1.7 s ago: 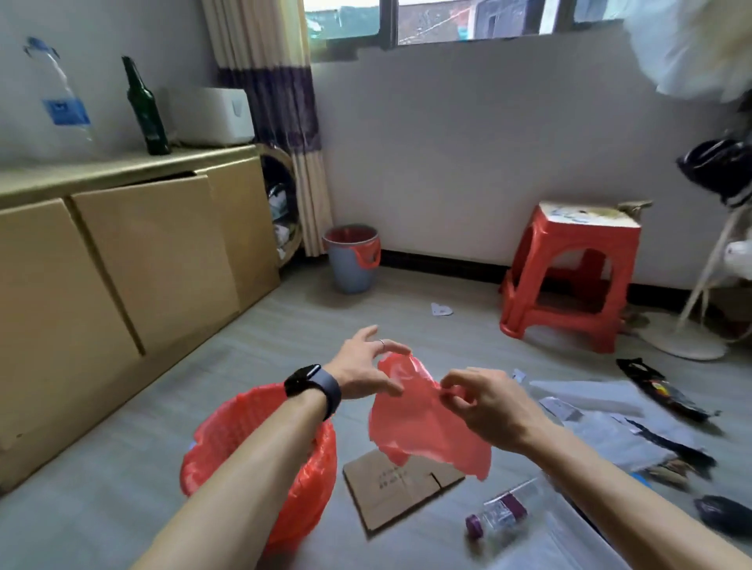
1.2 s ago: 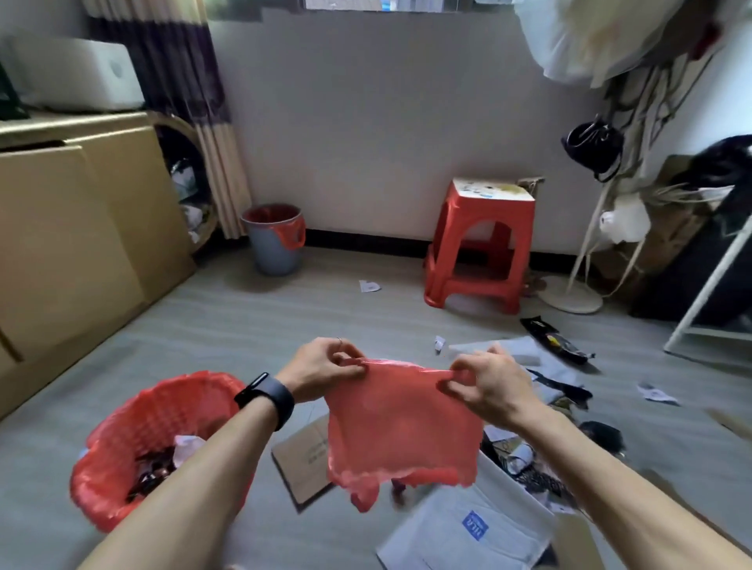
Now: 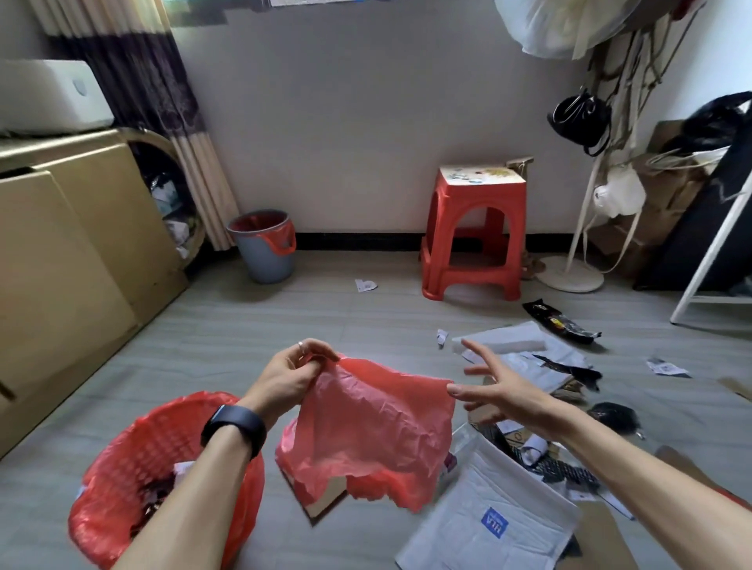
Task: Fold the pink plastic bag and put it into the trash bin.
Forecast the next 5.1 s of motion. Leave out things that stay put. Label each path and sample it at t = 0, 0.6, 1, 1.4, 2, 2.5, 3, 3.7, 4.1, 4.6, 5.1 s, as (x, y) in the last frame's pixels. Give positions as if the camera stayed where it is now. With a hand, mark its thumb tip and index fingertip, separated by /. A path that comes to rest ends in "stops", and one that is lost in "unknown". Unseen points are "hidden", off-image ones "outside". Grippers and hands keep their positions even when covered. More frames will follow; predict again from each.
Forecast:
pink plastic bag: (370, 433) (356, 451) (409, 434) (399, 412) (413, 420) (403, 417) (396, 417) (398, 428) (400, 425) (394, 413) (394, 412)
left hand: (321, 362)/(336, 362) (303, 367)/(323, 364) (323, 384)/(315, 367) (309, 378)/(313, 369) (318, 360)/(329, 377) (296, 394)/(310, 382) (304, 384)/(316, 375) (313, 394)/(317, 378) (293, 389)/(303, 379) (295, 374)/(305, 373) (285, 392)/(296, 380)
right hand: (445, 391)/(454, 339) (445, 453)/(435, 431) (464, 374)/(471, 383) (479, 376)/(480, 389) (501, 383)/(480, 376) (490, 381)/(473, 366) (485, 388)/(482, 363) (490, 388)/(475, 382) (498, 387)/(481, 373) (496, 384)/(481, 374) (500, 386)/(492, 377)

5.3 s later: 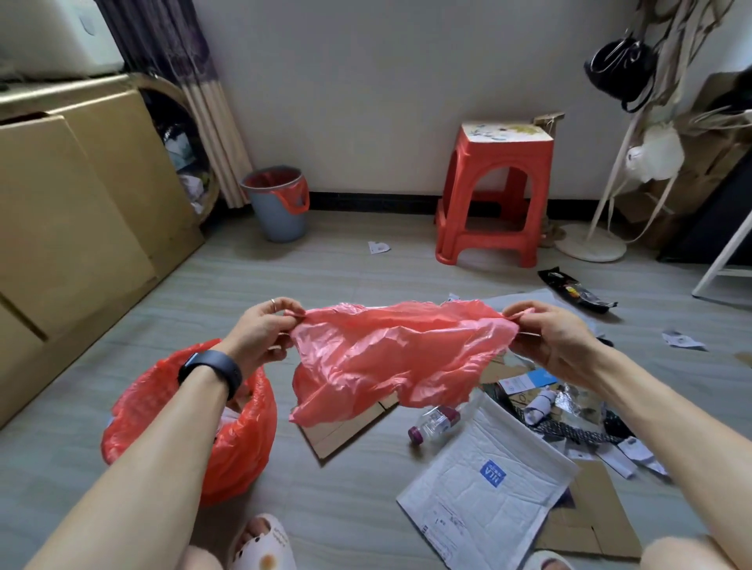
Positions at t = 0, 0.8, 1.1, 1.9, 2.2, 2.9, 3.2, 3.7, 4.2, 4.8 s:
pink plastic bag: (399, 353) (384, 363) (382, 355) (386, 342) (380, 340) (389, 343) (380, 343) (371, 359) (373, 366) (337, 353)
left hand: (293, 326)/(300, 320) (293, 340)/(292, 334) (295, 326)/(305, 329) (297, 333)/(305, 325) (313, 332)/(315, 323) (290, 314)/(285, 312) (288, 312)/(300, 307) (305, 344)/(303, 327) (282, 355)/(286, 350) (280, 337)/(281, 320)
right hand: (514, 322)/(503, 318) (503, 333)/(494, 326) (494, 316)/(486, 316) (498, 318)/(501, 312) (487, 313)/(495, 302) (496, 322)/(481, 301) (491, 324)/(485, 321) (477, 323)/(472, 317) (488, 350)/(485, 338) (447, 343)/(456, 344)

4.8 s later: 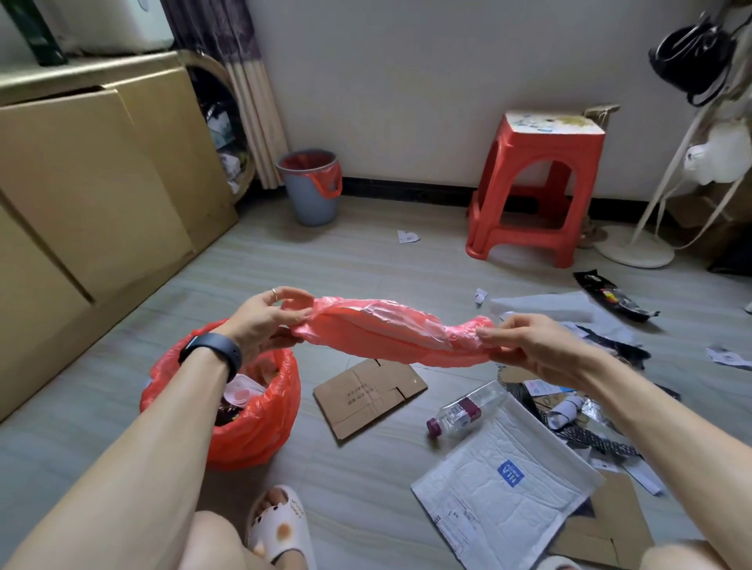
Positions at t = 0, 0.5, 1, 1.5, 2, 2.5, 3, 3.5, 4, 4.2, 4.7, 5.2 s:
pink plastic bag: (391, 331) (247, 333) (112, 268) (77, 267) (99, 333) (138, 341) (116, 321) (116, 321) (183, 326) (203, 336) (203, 353) (202, 357)
trash basket with red liner: (229, 396) (229, 396) (229, 396) (229, 396) (229, 396) (229, 396) (228, 383) (232, 374) (240, 401) (249, 405) stops
left hand: (313, 317)/(314, 300) (202, 362)/(202, 354) (172, 372)/(194, 357) (235, 379)/(230, 388) (257, 409)/(248, 391) (288, 413)/(269, 388) (212, 391)/(212, 398) (198, 409)/(162, 418) (223, 343)/(225, 318) (240, 327)/(230, 312) (221, 324)/(207, 321) (384, 311)/(388, 306)
right hand: (479, 336)/(489, 339) (393, 332)/(389, 324) (295, 261)/(281, 258) (206, 255)/(224, 256) (258, 355)/(251, 353) (272, 384)/(267, 384) (280, 371)/(279, 364) (283, 348)/(300, 344) (293, 373)/(293, 339) (298, 362)/(297, 330) (289, 352)/(289, 319) (461, 342)/(451, 334)

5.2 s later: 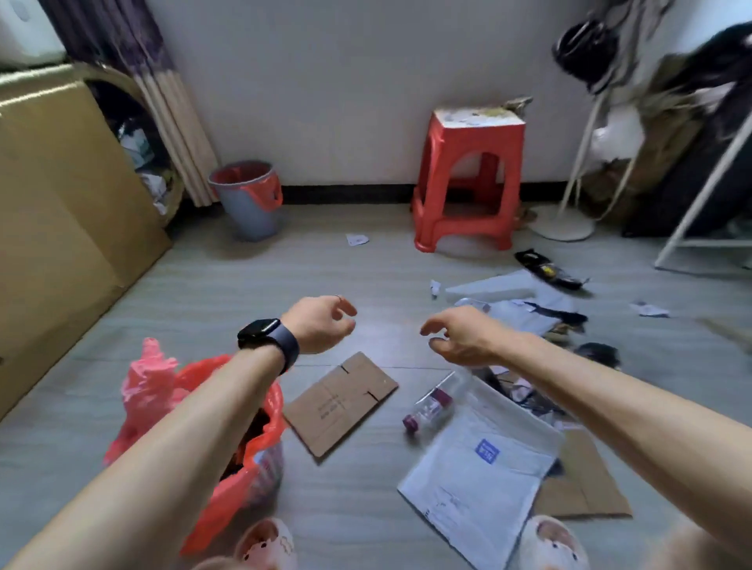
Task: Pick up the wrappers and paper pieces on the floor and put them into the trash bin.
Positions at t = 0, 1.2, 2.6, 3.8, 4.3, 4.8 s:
black bubble wrap strip: (541, 405) (575, 402) (202, 333) (190, 444) (240, 435) (218, 461)
white paper scrap: hidden (610, 419) (369, 299) (218, 477) hidden hidden
left hand: (352, 320)/(355, 314) (551, 413)/(553, 400) (176, 295)/(173, 293) (138, 464)/(130, 474) (263, 445)/(252, 448) (259, 408)/(253, 407)
right hand: (432, 339)/(420, 332) (600, 424)/(617, 405) (372, 297)/(378, 301) (216, 466)/(213, 471) (268, 412)/(273, 372) (299, 396)/(303, 362)

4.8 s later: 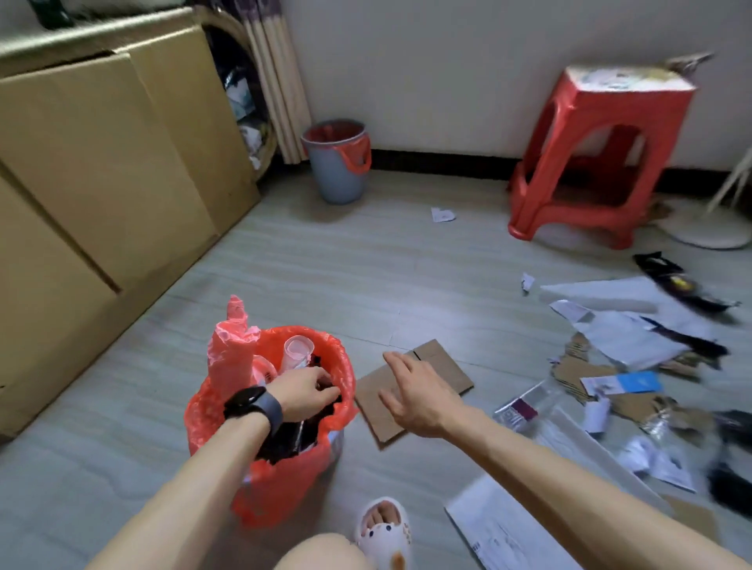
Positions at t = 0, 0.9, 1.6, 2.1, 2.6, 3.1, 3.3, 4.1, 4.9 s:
curled white paper piece: (596, 414) (596, 414) (590, 426) (571, 379) (519, 364) (495, 349) (432, 329) (272, 414) hidden
white printed paper scrap: (672, 468) (672, 468) (669, 461) (672, 411) hidden hidden hidden hidden hidden
blue and white paper tag: (622, 383) (622, 383) (622, 383) (622, 383) (620, 387) (613, 360) (571, 333) (300, 417) (300, 443)
left hand: (338, 390)/(331, 385) (664, 455)/(639, 419) (612, 432)/(614, 427) (607, 384)/(594, 365) (548, 360)/(538, 349) (520, 347)/(514, 337) (466, 332)/(451, 324) (260, 418)/(266, 402) (335, 389)/(337, 387)
right hand: (381, 387)/(387, 349) (748, 495)/outside (676, 481)/(668, 471) (680, 411)/(676, 418) (639, 391)/(624, 386) (614, 350)/(612, 356) (571, 324)/(568, 328) (324, 389)/(323, 396) (363, 403)/(357, 387)

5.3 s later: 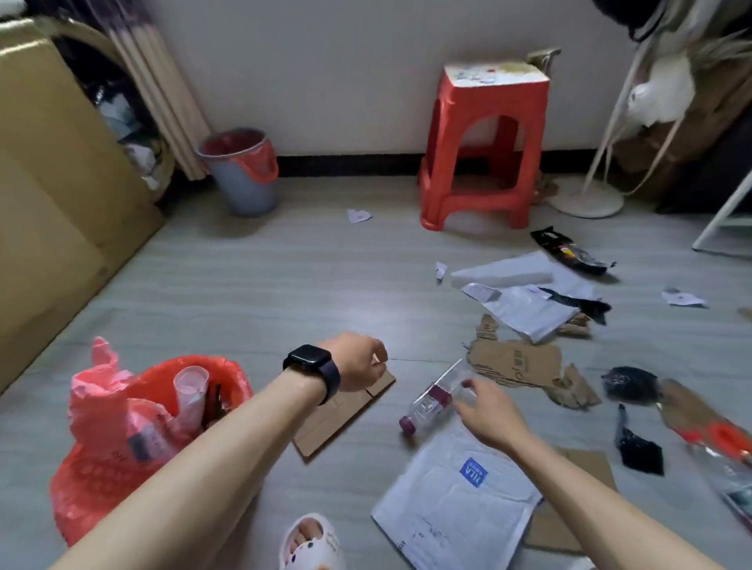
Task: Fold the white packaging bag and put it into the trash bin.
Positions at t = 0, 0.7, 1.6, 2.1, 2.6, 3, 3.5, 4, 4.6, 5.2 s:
white padded packaging bag with blue logo: (461, 494) (467, 504) (467, 423) (448, 426) (441, 442) (442, 435) (429, 396) (442, 394) (417, 369) (423, 371)
left hand: (383, 360)/(386, 355) (475, 411)/(477, 405) (376, 311)/(400, 301) (372, 321)/(366, 297) (359, 335)/(365, 324) (363, 326)/(378, 319) (352, 333)/(357, 310) (363, 294)/(366, 284) (354, 330)/(353, 305) (375, 320)/(375, 313)
right hand: (457, 401)/(464, 387) (540, 450)/(543, 456) (552, 308)/(529, 299) (509, 295)/(508, 267) (508, 319)/(488, 303) (516, 312)/(492, 301) (504, 323)/(494, 299) (515, 291)/(506, 273) (503, 314)/(490, 286) (493, 309)/(487, 293)

